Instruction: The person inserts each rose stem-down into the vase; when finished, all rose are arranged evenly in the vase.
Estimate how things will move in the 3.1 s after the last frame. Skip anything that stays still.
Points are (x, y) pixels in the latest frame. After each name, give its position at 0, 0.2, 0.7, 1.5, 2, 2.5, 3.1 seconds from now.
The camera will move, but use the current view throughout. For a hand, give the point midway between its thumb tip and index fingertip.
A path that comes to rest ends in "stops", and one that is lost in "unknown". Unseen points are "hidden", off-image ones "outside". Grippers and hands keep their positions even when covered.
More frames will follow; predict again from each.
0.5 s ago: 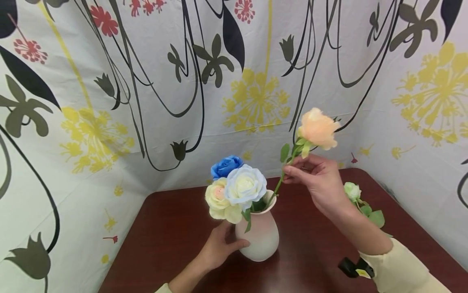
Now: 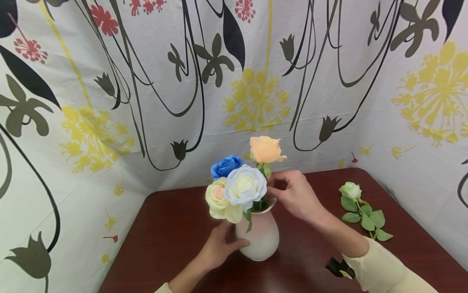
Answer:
peach rose: (265, 155) (254, 160) (258, 166) (263, 171) stops
right hand: (267, 189) (264, 195) (265, 193) (271, 201) (312, 184) (366, 178) (376, 205)

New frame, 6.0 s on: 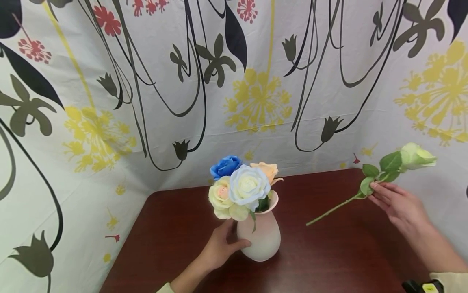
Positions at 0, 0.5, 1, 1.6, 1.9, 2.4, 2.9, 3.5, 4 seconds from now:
light green rose: (386, 173) (399, 157) (401, 140) (361, 141) (327, 150) (282, 174) (275, 198) (268, 207) (270, 209)
right hand: (379, 185) (388, 163) (386, 147) (339, 155) (311, 167) (281, 184) (272, 197) (267, 205) (266, 203)

